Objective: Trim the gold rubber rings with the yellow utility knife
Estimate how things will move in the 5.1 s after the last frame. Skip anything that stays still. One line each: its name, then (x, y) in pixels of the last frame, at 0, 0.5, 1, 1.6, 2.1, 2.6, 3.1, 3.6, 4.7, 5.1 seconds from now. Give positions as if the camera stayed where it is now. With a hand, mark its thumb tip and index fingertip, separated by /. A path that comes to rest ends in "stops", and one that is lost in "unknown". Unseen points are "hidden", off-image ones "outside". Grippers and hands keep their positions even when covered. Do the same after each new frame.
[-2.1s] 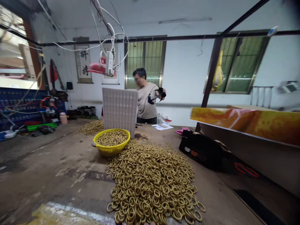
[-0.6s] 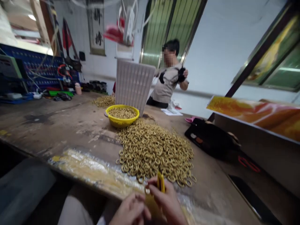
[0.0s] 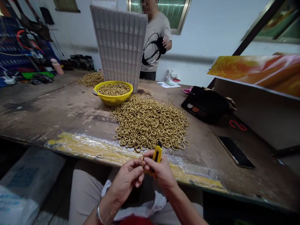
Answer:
yellow utility knife: (157, 155) (151, 167) (149, 172) (154, 155) (155, 154) (159, 163) (151, 172) (152, 155) (154, 162) (147, 169)
gold rubber ring: hidden hidden hidden hidden (146, 154) (147, 166) (144, 165) (143, 170) hidden hidden
left hand: (144, 166)/(145, 165) (141, 163)/(141, 168) (143, 168)/(144, 173) (145, 170)/(139, 185) (136, 160)/(138, 163) (147, 168)/(147, 171) (146, 168)/(143, 175) (143, 170)/(140, 175) (142, 163)/(142, 166) (142, 163)/(141, 167)
right hand: (144, 158)/(144, 157) (153, 170)/(145, 163) (157, 173)/(149, 170) (163, 158)/(155, 156) (153, 154)/(151, 159) (151, 162)/(150, 168) (157, 172)/(152, 171) (161, 158)/(157, 157) (148, 161)/(150, 167) (154, 172)/(150, 170)

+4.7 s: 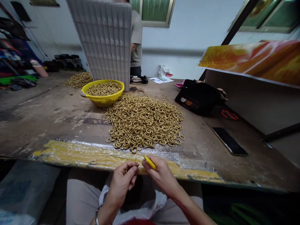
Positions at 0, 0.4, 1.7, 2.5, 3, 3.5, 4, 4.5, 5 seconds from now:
yellow utility knife: (150, 162) (144, 170) (150, 156) (147, 173) (149, 154) (142, 153) (146, 165) (144, 173) (133, 144)
gold rubber ring: hidden hidden hidden hidden hidden (135, 154) (134, 166) (134, 166) hidden
left hand: (138, 165)/(138, 168) (137, 166)/(137, 170) (130, 167)/(132, 170) (137, 172)/(136, 182) (133, 173)/(130, 188) (125, 164)/(129, 167) (132, 169)/(134, 174) (134, 169)/(135, 175) (131, 173)/(131, 177)
right hand: (144, 163)/(146, 169) (151, 172)/(147, 171) (140, 160)/(144, 165) (153, 173)/(145, 172) (156, 158)/(148, 156) (140, 155)/(140, 158) (140, 166)/(141, 172) (147, 168)/(144, 172) (140, 146)/(134, 144)

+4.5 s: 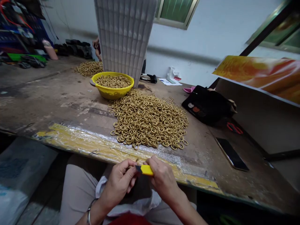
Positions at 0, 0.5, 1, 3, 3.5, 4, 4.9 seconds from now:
yellow utility knife: (146, 170) (137, 140) (149, 131) hidden hidden (180, 192) (141, 166)
gold rubber ring: hidden hidden hidden hidden hidden (161, 182) (126, 172)
left hand: (138, 165)/(137, 171) (135, 168)/(134, 172) (129, 156)/(131, 157) unknown
right hand: (149, 166)/(146, 169) (144, 143)/(138, 141) (141, 133)/(144, 138) unknown

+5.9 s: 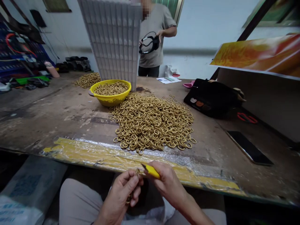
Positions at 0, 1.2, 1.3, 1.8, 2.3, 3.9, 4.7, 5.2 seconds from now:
yellow utility knife: (151, 171) (140, 155) (146, 152) (148, 162) (151, 176) (156, 140) (149, 171) (155, 153)
gold rubber ring: hidden hidden (139, 162) (143, 176) (139, 170) hidden hidden hidden
gold rubber ring: hidden hidden hidden hidden hidden hidden (141, 166) (150, 192)
left hand: (139, 176)/(139, 182) (137, 191)/(138, 178) (134, 182)/(135, 169) (140, 182)/(145, 180) (141, 176)/(142, 177) (150, 155)/(150, 163) (140, 169)/(139, 175) (150, 193)/(143, 206)
right hand: (148, 172)/(147, 177) (145, 158)/(144, 160) (141, 160)/(147, 163) (139, 170)/(147, 170) (157, 179)/(150, 176) (155, 145)/(154, 147) (155, 174)/(146, 170) (161, 157)/(156, 157)

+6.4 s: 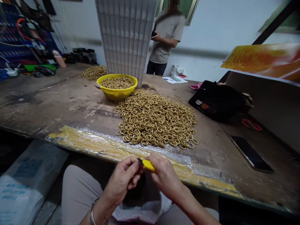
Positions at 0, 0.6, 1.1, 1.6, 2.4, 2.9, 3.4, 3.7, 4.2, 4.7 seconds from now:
yellow utility knife: (148, 165) (144, 144) (153, 140) (152, 162) (153, 151) (137, 146) (154, 152) (153, 159) (148, 168) (150, 149)
gold rubber ring: hidden hidden (142, 145) (143, 165) (147, 177) hidden hidden hidden hidden hidden
gold rubber ring: hidden hidden hidden hidden hidden hidden (140, 156) (140, 162) (140, 161) (138, 177)
left hand: (140, 162)/(139, 169) (139, 166)/(134, 179) (136, 158)/(137, 160) (143, 168)/(145, 172) (152, 184)/(144, 194) unknown
right hand: (150, 167)/(145, 167) (152, 147)/(148, 146) (143, 143)/(148, 150) (141, 156)/(146, 164) (160, 155)/(155, 153) (147, 150)/(142, 148) (143, 153)/(146, 159) (143, 158)/(143, 163) (155, 169)/(147, 168) (158, 153)/(152, 150)

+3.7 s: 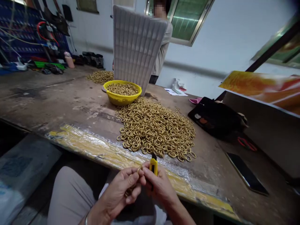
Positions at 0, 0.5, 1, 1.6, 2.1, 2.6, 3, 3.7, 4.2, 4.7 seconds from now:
yellow utility knife: (153, 167) (146, 177) (149, 158) (155, 155) (154, 172) (153, 164) (149, 180) (148, 157) (154, 158) (152, 180)
gold rubber ring: (140, 170) (140, 169) (138, 185) hidden hidden hidden hidden hidden hidden hidden
gold rubber ring: hidden hidden hidden (145, 162) (143, 173) (142, 173) (142, 171) (145, 187) hidden hidden
gold rubber ring: hidden hidden hidden hidden hidden hidden hidden hidden (145, 160) (141, 182)
left hand: (141, 172)/(144, 179) (141, 174)/(139, 183) (137, 186)/(132, 205) (135, 174)/(136, 183) (139, 175)/(138, 172) (143, 177)/(141, 182) (143, 174)/(142, 180) (146, 185)/(142, 196) (135, 173)/(134, 176) (141, 182)/(143, 182)
right hand: (144, 166)/(142, 171) (153, 178)/(145, 176) (157, 162)/(151, 159) (146, 158)/(152, 166) (145, 172)/(147, 174) (145, 167)/(151, 177) (156, 184)/(152, 182) (158, 159)/(150, 154) (146, 160)/(149, 166) (143, 180)/(145, 182)

